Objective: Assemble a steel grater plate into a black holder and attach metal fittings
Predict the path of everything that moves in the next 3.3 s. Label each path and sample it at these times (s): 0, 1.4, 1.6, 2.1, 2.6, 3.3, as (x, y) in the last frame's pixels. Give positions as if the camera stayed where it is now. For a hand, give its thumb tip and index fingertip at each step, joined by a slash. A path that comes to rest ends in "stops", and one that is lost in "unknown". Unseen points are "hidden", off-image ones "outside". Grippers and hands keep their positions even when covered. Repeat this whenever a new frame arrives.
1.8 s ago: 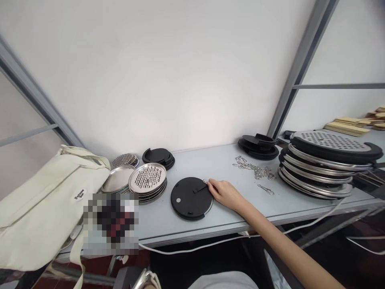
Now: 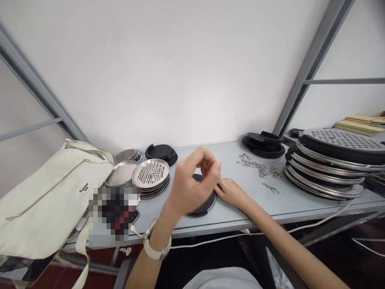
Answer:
left hand: (218, 167)/(216, 174) (199, 170)/(207, 171) (198, 171)/(207, 172) (199, 172)/(206, 175) (199, 172)/(205, 175) (202, 173)/(204, 177)

